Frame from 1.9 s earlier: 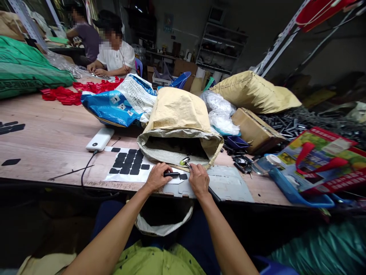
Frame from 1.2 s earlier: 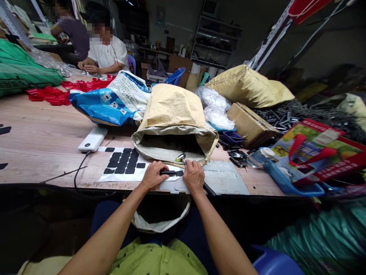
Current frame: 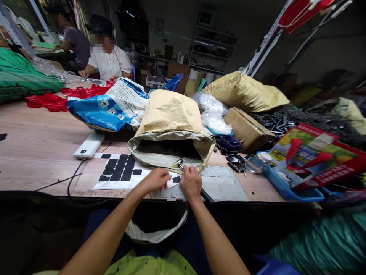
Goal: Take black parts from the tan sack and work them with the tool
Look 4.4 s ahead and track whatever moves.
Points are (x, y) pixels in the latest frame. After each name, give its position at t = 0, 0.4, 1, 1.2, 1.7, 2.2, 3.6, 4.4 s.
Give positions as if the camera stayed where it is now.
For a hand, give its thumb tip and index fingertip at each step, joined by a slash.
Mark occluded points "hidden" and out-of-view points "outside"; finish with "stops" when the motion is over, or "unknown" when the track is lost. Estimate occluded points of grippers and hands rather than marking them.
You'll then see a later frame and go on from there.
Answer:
small mallet with yellow tip and black handle: (194, 183) (195, 183) (195, 183) (195, 183) (194, 183) (194, 183) (182, 194) (194, 185)
left hand: (170, 177)/(168, 183) (163, 138)/(155, 140) unknown
right hand: (185, 172)/(184, 169) (185, 172)/(184, 168) (185, 172)/(184, 169) (185, 171)/(184, 169) (185, 172)/(184, 169) (184, 172)/(185, 170) (177, 184)/(172, 177) (184, 175)/(182, 170)

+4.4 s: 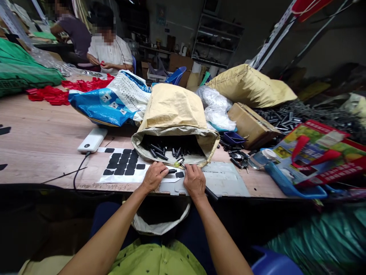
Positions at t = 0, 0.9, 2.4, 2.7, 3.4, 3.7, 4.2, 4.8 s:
small mallet with yellow tip and black handle: (197, 180) (198, 181) (197, 181) (196, 181) (182, 189) (192, 180) (195, 181) (196, 180)
black plastic part: (170, 171) (160, 209) hidden hidden hidden hidden hidden hidden
black plastic part: (162, 157) (162, 157) (168, 174) (167, 174) (164, 173) (168, 174) stops
left hand: (169, 169)/(169, 173) (161, 210)/(161, 211) (169, 177)/(168, 173) (167, 177)/(167, 173) stops
right hand: (187, 170)/(186, 165) (187, 170)/(186, 166) (187, 171)/(186, 166) (189, 170)/(186, 163) (176, 179)/(171, 172) (185, 170)/(182, 165) (185, 171)/(183, 166) (184, 171)/(184, 168)

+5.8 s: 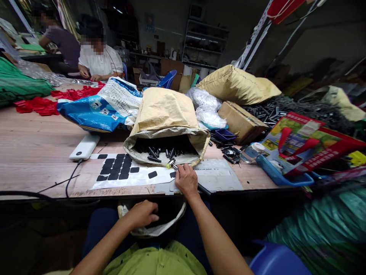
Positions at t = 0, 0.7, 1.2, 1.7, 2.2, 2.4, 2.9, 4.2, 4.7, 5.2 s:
small mallet with yellow tip and black handle: (190, 178) (189, 179) (190, 178) (182, 185) (185, 179) (191, 177) stops
black plastic part: (154, 159) (156, 160) (162, 173) (162, 171) (162, 172) (162, 173) (162, 172) hidden hidden hidden
black plastic part: hidden hidden hidden hidden hidden hidden hidden hidden (158, 165) (161, 176)
left hand: (156, 216)/(157, 213) (158, 164)/(158, 161) (161, 174)/(161, 171) (162, 174)/(163, 170) (161, 174)/(162, 169) (161, 174)/(162, 172) (162, 173)/(163, 172) (175, 153)/(171, 154) (161, 162)/(158, 164) (165, 168)/(157, 173)
right hand: (178, 171)/(178, 168) (178, 171)/(178, 168) (180, 169)/(178, 166) (173, 176)/(170, 170) (176, 169)/(173, 165) (180, 168)/(177, 164) (179, 170)/(177, 165) (178, 171)/(177, 168) (168, 176)/(170, 166) (159, 179)/(162, 175)

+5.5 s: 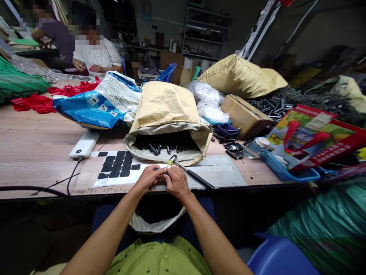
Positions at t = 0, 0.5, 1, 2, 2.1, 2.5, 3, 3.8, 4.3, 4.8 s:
left hand: (168, 167)/(162, 173) (167, 166)/(159, 173) (168, 167)/(162, 175) (164, 172)/(162, 174) (164, 173)/(162, 174) (160, 176)/(163, 173) (162, 175)/(165, 175) (160, 176)/(163, 173) stops

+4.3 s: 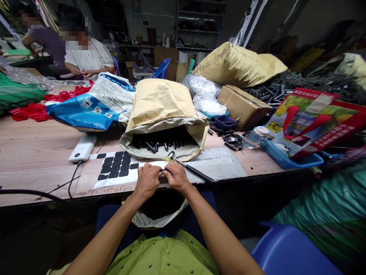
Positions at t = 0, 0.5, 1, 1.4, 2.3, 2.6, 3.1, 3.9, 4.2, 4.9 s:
left hand: (159, 173)/(162, 174) (157, 174)/(161, 171) (163, 174)/(165, 175) (157, 173)/(160, 169) (161, 174)/(165, 173) (159, 173)/(162, 169) (159, 175)/(162, 171) (161, 173)/(160, 170) (160, 172)/(158, 167) (161, 171)/(161, 166)
right hand: (164, 172)/(165, 174) (160, 175)/(163, 172) (166, 171)/(168, 176) (162, 174)/(165, 173) (165, 172)/(168, 175) (162, 174)/(165, 171) (161, 173)/(165, 174) (163, 173)/(166, 172) (168, 169)/(168, 167) (183, 170)/(181, 165)

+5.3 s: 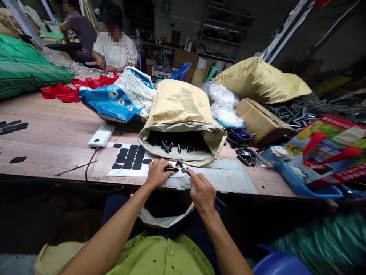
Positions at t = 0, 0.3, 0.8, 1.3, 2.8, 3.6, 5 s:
small mallet with yellow tip and black handle: (201, 185) (195, 182) (206, 173) (205, 174) (205, 173) (206, 174) (202, 172)
black plastic part: hidden hidden hidden hidden (166, 148) (173, 168) (174, 166)
left hand: (173, 172)/(173, 167) (173, 172)/(172, 168) (171, 172)/(171, 167) (169, 172)/(170, 168) (166, 150)/(170, 148) (176, 171)/(176, 166) (176, 168)/(177, 165)
right hand: (194, 179)/(188, 169) (190, 177)/(183, 168) (198, 169)/(196, 164) (196, 168)/(196, 165) (196, 169)/(196, 165) (198, 168)/(197, 164) (194, 166)/(192, 163)

